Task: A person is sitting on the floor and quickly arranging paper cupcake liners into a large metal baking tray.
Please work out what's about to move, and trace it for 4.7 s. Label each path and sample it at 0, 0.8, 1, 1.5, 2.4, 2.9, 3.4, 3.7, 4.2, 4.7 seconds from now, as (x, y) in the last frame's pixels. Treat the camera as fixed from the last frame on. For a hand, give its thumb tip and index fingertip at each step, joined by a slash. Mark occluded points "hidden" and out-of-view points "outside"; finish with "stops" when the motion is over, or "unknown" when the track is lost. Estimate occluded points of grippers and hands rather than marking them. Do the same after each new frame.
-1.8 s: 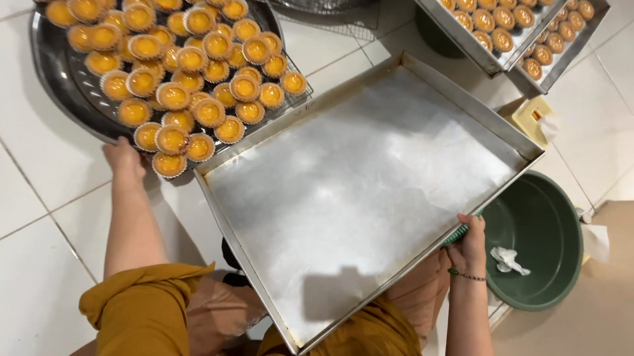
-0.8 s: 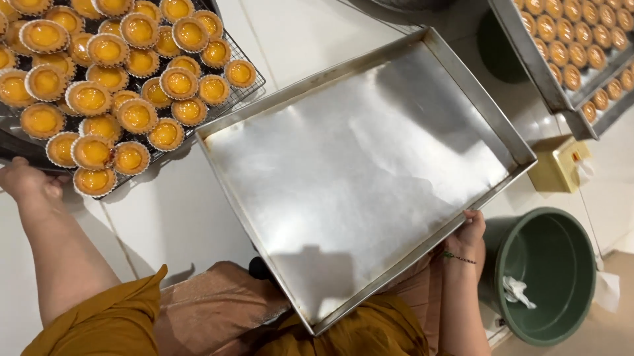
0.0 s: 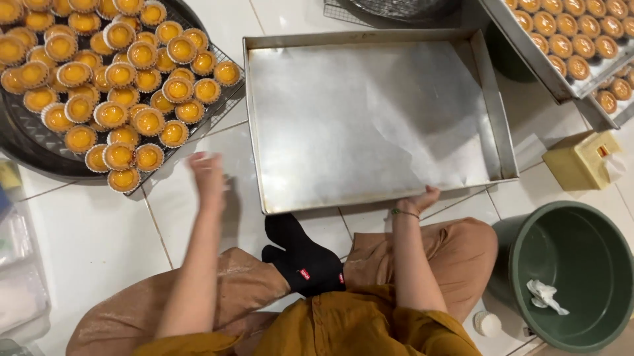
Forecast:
large rectangular metal baking tray: (371, 121) (392, 118) (388, 119) (382, 115) stops
stack of white paper liners: hidden hidden hidden hidden hidden hidden hidden (366, 135) (379, 142) (379, 142)
left hand: (220, 155)/(203, 154) (283, 152)/(266, 143) (268, 137)/(263, 135) (270, 137)/(266, 136) (298, 108)/(279, 91) outside unknown
right hand: (428, 185)/(427, 177) (466, 188)/(511, 186) (522, 178)/(551, 172) (422, 185)/(443, 184) (388, 218)/(385, 195) (394, 119)/(383, 105) (402, 101)/(401, 88) (418, 119)/(426, 104) (488, 241)/(507, 224) (473, 304)/(492, 298)

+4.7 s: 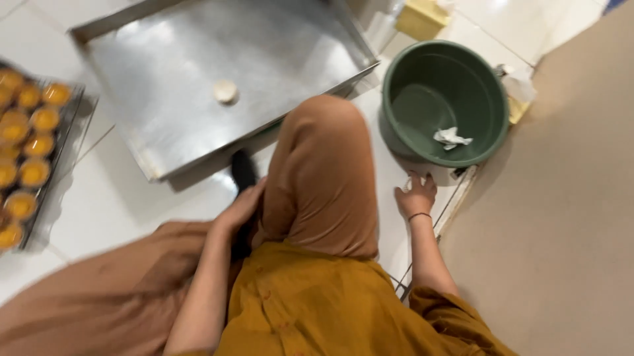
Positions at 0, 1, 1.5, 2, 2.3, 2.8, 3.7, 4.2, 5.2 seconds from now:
stack of white paper liners: (226, 92) (219, 99) (222, 100) (225, 101) (224, 102) (207, 90) (227, 103) (228, 97) (227, 112)
stack of white paper liners: (412, 184) (251, 109) (259, 105) (261, 106) (262, 102) (254, 93) (252, 99) (256, 102) (246, 103)
white paper cupcake liner: hidden hidden (228, 97) (224, 66) stops
white paper cupcake liner: hidden hidden (269, 90) (251, 58) stops
white paper cupcake liner: hidden hidden hidden hidden hidden (291, 65) (302, 54) stops
left hand: (275, 166)/(277, 170) (224, 112)/(223, 105) (227, 101)/(227, 100) (227, 115)/(227, 117) (225, 114)/(223, 117) (248, 75)/(247, 64) (223, 113)/(223, 116) (235, 104)/(232, 101) (227, 117)/(227, 119)
right hand: (396, 184)/(409, 171) (251, 119)/(255, 113) (256, 93)/(255, 84) (262, 118)/(267, 117) (262, 111)/(266, 112) (285, 78)/(285, 71) (245, 111)/(258, 107) (265, 98)/(277, 95) (249, 114)/(255, 115)

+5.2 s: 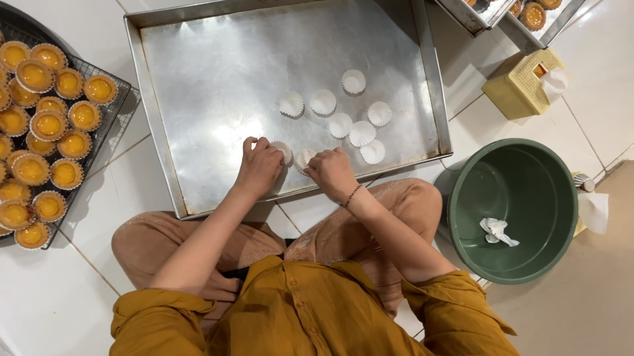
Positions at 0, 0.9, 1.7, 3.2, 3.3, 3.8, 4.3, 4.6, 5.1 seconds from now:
stack of white paper liners: (280, 153) (278, 154) (281, 153) (281, 153) (281, 153) (274, 156) (273, 158) (266, 165) (262, 163)
white paper cupcake liner: (323, 102) (323, 102) (323, 102) (301, 84) stops
white paper cupcake liner: hidden (265, 148) hidden (312, 48) stops
left hand: (280, 163)/(279, 163) (252, 148)/(255, 142) (281, 123)/(284, 105) (298, 104)/(298, 87) (298, 128)/(292, 119) (274, 168)/(273, 169) (268, 173)/(267, 171) (265, 175)/(263, 174) (265, 178)/(264, 171)
right hand: (305, 171)/(311, 172) (283, 148)/(297, 125) (349, 116)/(356, 119) (303, 175)/(306, 163) (301, 177)/(307, 162) (322, 146)/(323, 136) (302, 169)/(309, 170) (315, 171)/(323, 169) (349, 117)/(355, 124)

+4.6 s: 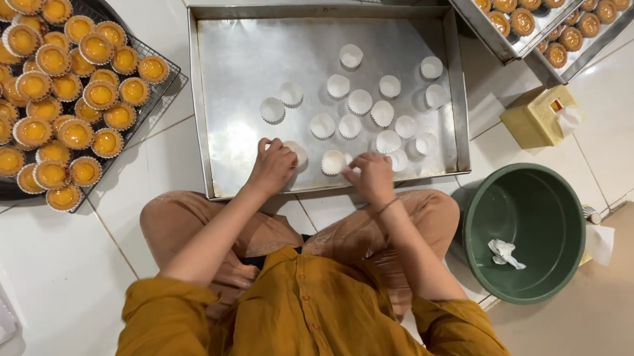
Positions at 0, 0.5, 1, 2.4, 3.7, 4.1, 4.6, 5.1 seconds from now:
stack of white paper liners: (295, 156) (291, 154) (291, 153) (284, 147) (294, 160) (295, 160) (290, 152) hidden
stack of white paper liners: (334, 162) (334, 162) (334, 162) (334, 162) (361, 145) (375, 147) (376, 144) (378, 142)
white paper cupcake liner: (435, 96) (435, 96) (436, 95) (396, 76) stops
left hand: (293, 166)/(292, 164) (292, 169)/(292, 162) (291, 164)/(289, 165) (287, 162)/(285, 155) (294, 175)/(292, 171) (293, 170)/(290, 174) (293, 162)/(291, 165) (298, 155)/(298, 155)
right hand: (342, 166)/(350, 166) (377, 122)/(381, 130) (421, 104)/(436, 105) (378, 106)/(379, 97) (353, 154)/(362, 151) (371, 149)/(378, 149) (360, 146)/(360, 141) (376, 147)/(379, 149)

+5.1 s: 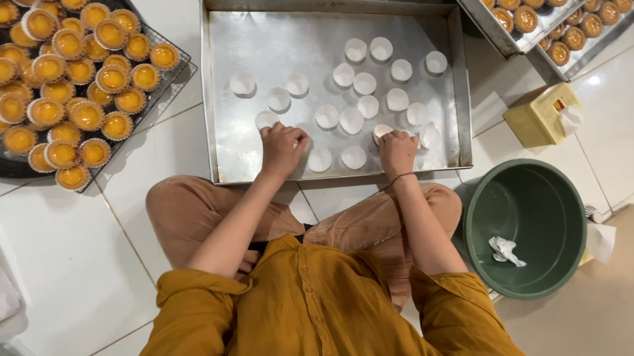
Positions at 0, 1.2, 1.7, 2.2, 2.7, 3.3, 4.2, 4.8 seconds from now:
stack of white paper liners: hidden (302, 154) (333, 126) (335, 123) (335, 126) (335, 126) (349, 129) (358, 130)
white paper cupcake liner: hidden hidden hidden hidden (311, 140) (320, 47) (309, 22) (309, 22)
left hand: (304, 142)/(304, 141) (261, 143)/(260, 141) (260, 122)/(261, 124) (259, 170)/(248, 165) (289, 156)/(285, 141) (293, 154)/(295, 157) (307, 151)/(303, 147) (296, 141)/(293, 145)
right hand: (380, 140)/(384, 142) (303, 157)/(303, 148) (328, 137)/(332, 138) (333, 132)/(336, 133) (303, 143)/(312, 145) (323, 87)/(331, 63) (331, 123)/(338, 116) (354, 142)/(361, 144)

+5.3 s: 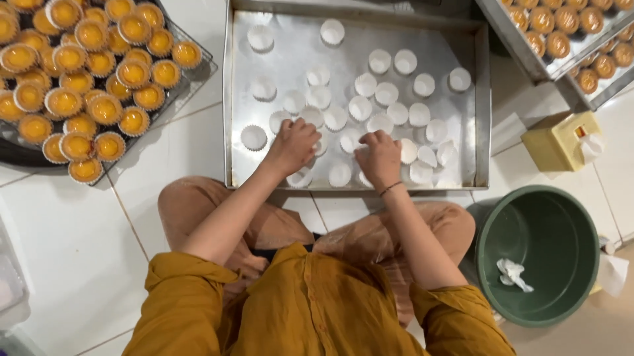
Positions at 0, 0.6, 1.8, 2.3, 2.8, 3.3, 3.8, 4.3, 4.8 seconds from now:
stack of white paper liners: (382, 148) (392, 150) (404, 147) hidden hidden hidden hidden hidden hidden
small stack of white paper liners: (319, 144) (317, 161) hidden (353, 149) (330, 180) (340, 193) (326, 179) (293, 147) (264, 47)
left hand: (311, 151)/(316, 139) (316, 168)/(314, 166) (327, 160)/(319, 154) (360, 154)/(354, 138) (338, 175)/(338, 172) (336, 177)/(342, 179) (319, 186)/(321, 174) (281, 144)/(280, 145) (275, 55)/(267, 57)
right hand: (358, 155)/(362, 145) (384, 158)/(388, 159) (387, 151)/(392, 151) (362, 159)/(363, 161) (357, 182)/(372, 187) (337, 197)/(344, 201) (361, 177)/(366, 166) (399, 143)/(406, 147) (353, 47)/(365, 59)

